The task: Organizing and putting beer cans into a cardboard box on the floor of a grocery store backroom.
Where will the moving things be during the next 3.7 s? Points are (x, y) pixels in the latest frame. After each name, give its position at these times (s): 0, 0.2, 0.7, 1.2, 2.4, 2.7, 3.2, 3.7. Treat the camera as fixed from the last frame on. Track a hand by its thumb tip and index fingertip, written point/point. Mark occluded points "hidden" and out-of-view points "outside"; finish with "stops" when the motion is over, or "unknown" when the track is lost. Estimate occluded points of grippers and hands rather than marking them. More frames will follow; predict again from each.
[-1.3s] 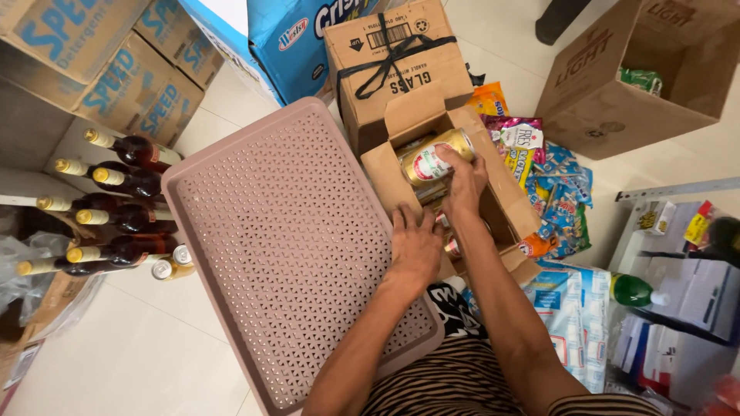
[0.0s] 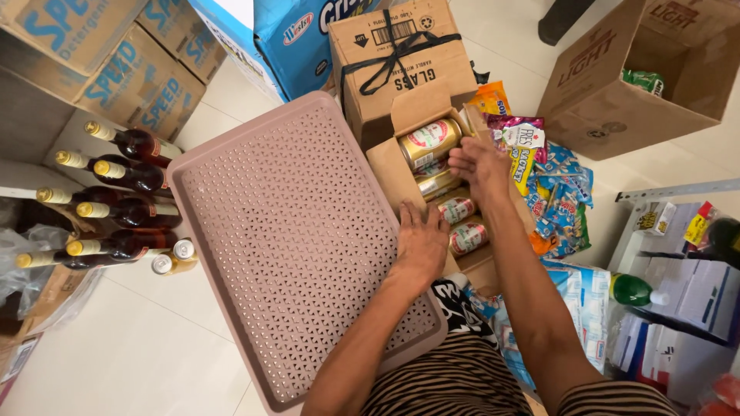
left hand: (433, 248)/(437, 219) (434, 247)/(437, 220) (434, 250)/(438, 220) (436, 248)/(439, 220) (435, 246)/(438, 221) (437, 241)/(438, 221) (440, 237)/(440, 221) (406, 257)/(407, 242)
right hand: (467, 145)/(463, 141) (473, 143)/(463, 144) (482, 162)/(503, 137) (484, 168)/(492, 146) (441, 180)/(456, 157) (427, 147)/(429, 153) (431, 147)/(430, 151) (449, 178)/(447, 173)

